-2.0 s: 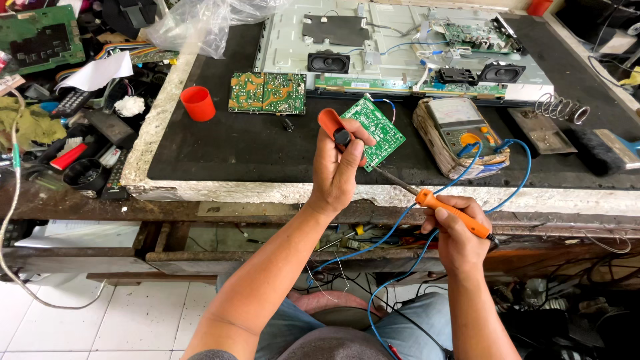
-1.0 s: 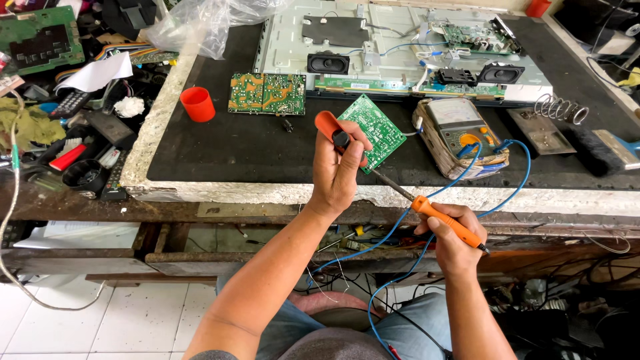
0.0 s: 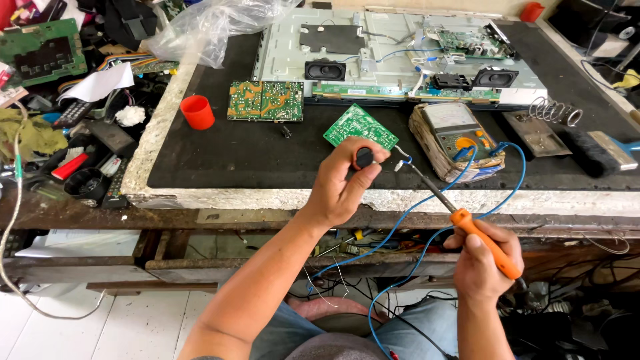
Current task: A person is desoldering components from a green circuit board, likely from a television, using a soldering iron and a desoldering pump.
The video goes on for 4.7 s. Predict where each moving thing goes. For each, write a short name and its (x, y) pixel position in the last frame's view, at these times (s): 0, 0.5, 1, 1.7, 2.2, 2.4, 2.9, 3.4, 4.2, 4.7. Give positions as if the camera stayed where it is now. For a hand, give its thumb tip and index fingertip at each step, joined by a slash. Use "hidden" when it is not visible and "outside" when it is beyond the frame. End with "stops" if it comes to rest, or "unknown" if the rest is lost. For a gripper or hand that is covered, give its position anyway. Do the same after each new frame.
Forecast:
orange soldering iron: (463, 220) (445, 222) (430, 204) (425, 205) (430, 200) (431, 198) (430, 200) (561, 220) outside (587, 124)
red and black desoldering pump: (362, 157) (319, 149) (339, 129) (345, 136) (346, 138) (348, 139) (359, 145) (299, 148) (267, 147) (267, 147)
left hand: (375, 168)/(381, 159) (324, 150)/(340, 155) (354, 131)/(354, 123) (361, 142)/(362, 130) (362, 146)/(364, 135) (364, 146)/(366, 135) (376, 152)/(379, 143) (318, 156)/(322, 134) (367, 196)/(358, 125) (366, 195)/(363, 129)
right hand: (473, 239)/(479, 227) (454, 241)/(461, 226) (440, 218)/(445, 206) (439, 218)/(440, 206) (444, 214)/(443, 199) (443, 212)/(444, 198) (444, 213)/(445, 199) (599, 226)/(596, 226) outside (607, 126)/(585, 130)

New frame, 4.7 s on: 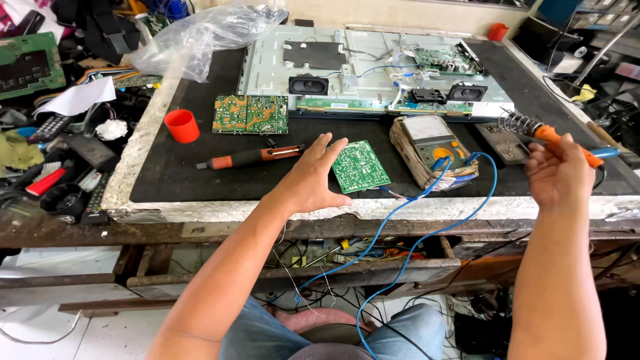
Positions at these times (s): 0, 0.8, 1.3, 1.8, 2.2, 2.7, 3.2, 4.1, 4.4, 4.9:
small green circuit board with blue-white lead: (359, 166) (354, 164) (353, 160) (362, 153) (361, 153) (359, 150) (359, 150) (359, 152) (363, 155) (359, 151)
left hand: (349, 204)/(344, 140) (351, 190)/(342, 149) (366, 162)/(340, 144) (367, 147)/(364, 133) (367, 148)/(363, 132) (366, 143)/(361, 130) (366, 145)/(361, 130) (364, 145)/(361, 131) (366, 147)/(370, 138) (372, 153)/(369, 136)
right hand: (565, 135)/(546, 139) (367, 187)/(365, 179) (379, 161)/(381, 158) (381, 150)/(384, 142) (380, 145)/(376, 139) (375, 142)/(376, 135) (372, 136)/(377, 133) (377, 142)/(379, 131) (378, 158)/(382, 148) (377, 158)/(380, 151)

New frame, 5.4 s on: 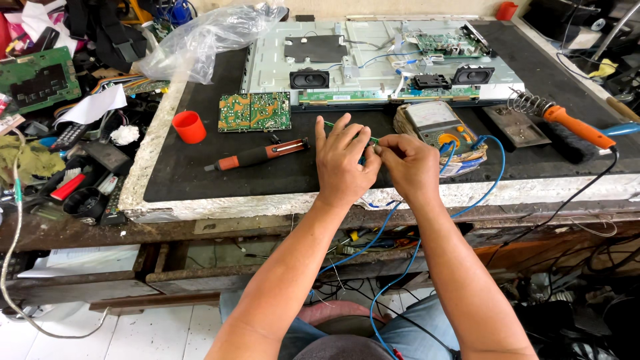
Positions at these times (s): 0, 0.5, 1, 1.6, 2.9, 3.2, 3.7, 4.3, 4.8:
orange soldering iron: (556, 114) (556, 114) (556, 114) (556, 114) (593, 130) (555, 165) (408, 209) (399, 207) (389, 217)
small green circuit board with blue-white lead: (360, 144) (361, 139) (363, 141) (344, 147) (353, 152) (352, 152) (347, 148) (343, 148) (340, 152)
left hand: (368, 146)/(369, 129) (370, 142)/(370, 125) (371, 138)/(372, 124) (351, 155)/(352, 142) (346, 159)/(348, 150) (344, 159)/(347, 149) (339, 160)/(339, 148) (341, 163)/(337, 144) (330, 171)/(327, 152)
right hand: (379, 149)/(379, 143) (380, 145)/(381, 140) (379, 143)/(382, 139) (361, 160)/(361, 157) (611, 127)/(592, 130) (549, 175)/(568, 170) (415, 224)/(420, 211) (405, 220)/(411, 208) (393, 231)/(399, 215)

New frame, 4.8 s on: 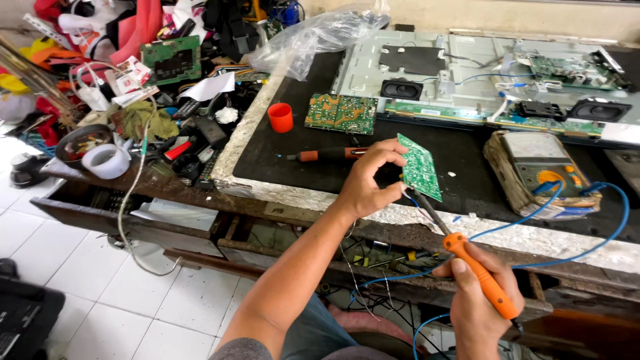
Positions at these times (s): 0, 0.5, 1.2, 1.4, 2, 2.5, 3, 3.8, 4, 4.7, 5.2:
orange soldering iron: (457, 244) (457, 244) (441, 253) (432, 250) (443, 253) (452, 253) (452, 255) (450, 253) (458, 246) (457, 250) (444, 247)
small green circuit board with blue-white lead: (419, 167) (417, 167) (408, 171) (402, 171) (400, 171) (412, 169) stops
left hand: (404, 184)/(405, 164) (397, 181)/(399, 167) (391, 194)/(389, 179) (384, 198)/(384, 183) (384, 200)/(381, 181) (394, 195)/(388, 176) (397, 195)/(396, 185) (397, 194)/(398, 182) (398, 195)/(398, 182) (403, 193)/(401, 183) (395, 190)/(396, 181)
right hand: (459, 260)/(469, 245) (457, 264)/(465, 250) (447, 270)/(456, 259) (444, 265)/(455, 250) (459, 271)/(467, 249) (461, 275)/(469, 259) (457, 278)/(467, 261) (454, 277)/(464, 259) (466, 270)/(472, 250) (461, 272)/(470, 254) (447, 269)/(457, 253)

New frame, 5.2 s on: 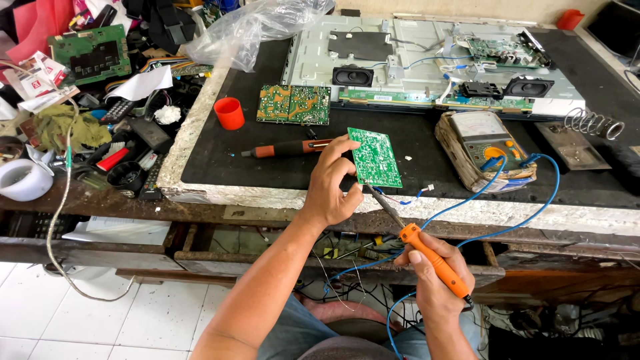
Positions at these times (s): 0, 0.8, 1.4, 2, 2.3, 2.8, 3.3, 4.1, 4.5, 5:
orange soldering iron: (411, 234) (404, 235) (407, 227) (453, 202) (457, 203) (431, 225) (440, 232) (424, 236) (418, 240) (425, 242)
left hand: (359, 181)/(359, 172) (356, 180)/(355, 173) (354, 179)/(352, 173) (384, 166)/(373, 163) (387, 167)/(375, 163) (371, 177)/(369, 174) (383, 183)/(382, 174) (370, 181)/(370, 168) (374, 184)/(372, 178) (374, 188)/(371, 181)
right hand: (416, 254)/(423, 237) (403, 256)/(413, 238) (407, 248)/(417, 227) (466, 215)/(467, 200) (470, 215)/(471, 200) (439, 243)/(445, 227) (447, 251)/(453, 232) (426, 257)/(434, 238) (420, 264)/(431, 245) (429, 265)/(437, 245)

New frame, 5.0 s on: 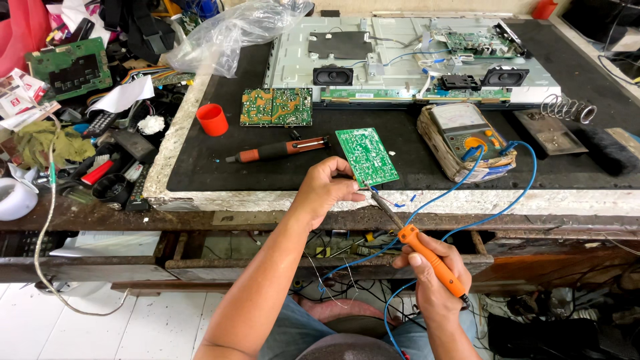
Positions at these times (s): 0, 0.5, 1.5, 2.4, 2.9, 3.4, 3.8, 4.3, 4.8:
orange soldering iron: (410, 235) (415, 234) (569, 220) (441, 156) (443, 151) (439, 138) stops
small green circuit board with blue-white lead: (366, 157) (367, 157) (373, 152) (391, 159) (400, 153) (393, 144) (392, 148) (392, 152) (393, 147)
left hand: (358, 185)/(355, 178) (361, 186)/(357, 177) (337, 159)/(345, 143) (396, 170)/(395, 159) (400, 145)/(384, 121) (400, 142)/(376, 112) (392, 138)/(375, 118) (390, 135)/(374, 119) (394, 137)/(374, 113)
right hand: (415, 257)/(422, 237) (422, 256)/(429, 236) (573, 256)/(595, 236) (419, 180)/(439, 162) (422, 171)/(442, 156) (418, 156)/(439, 140) stops

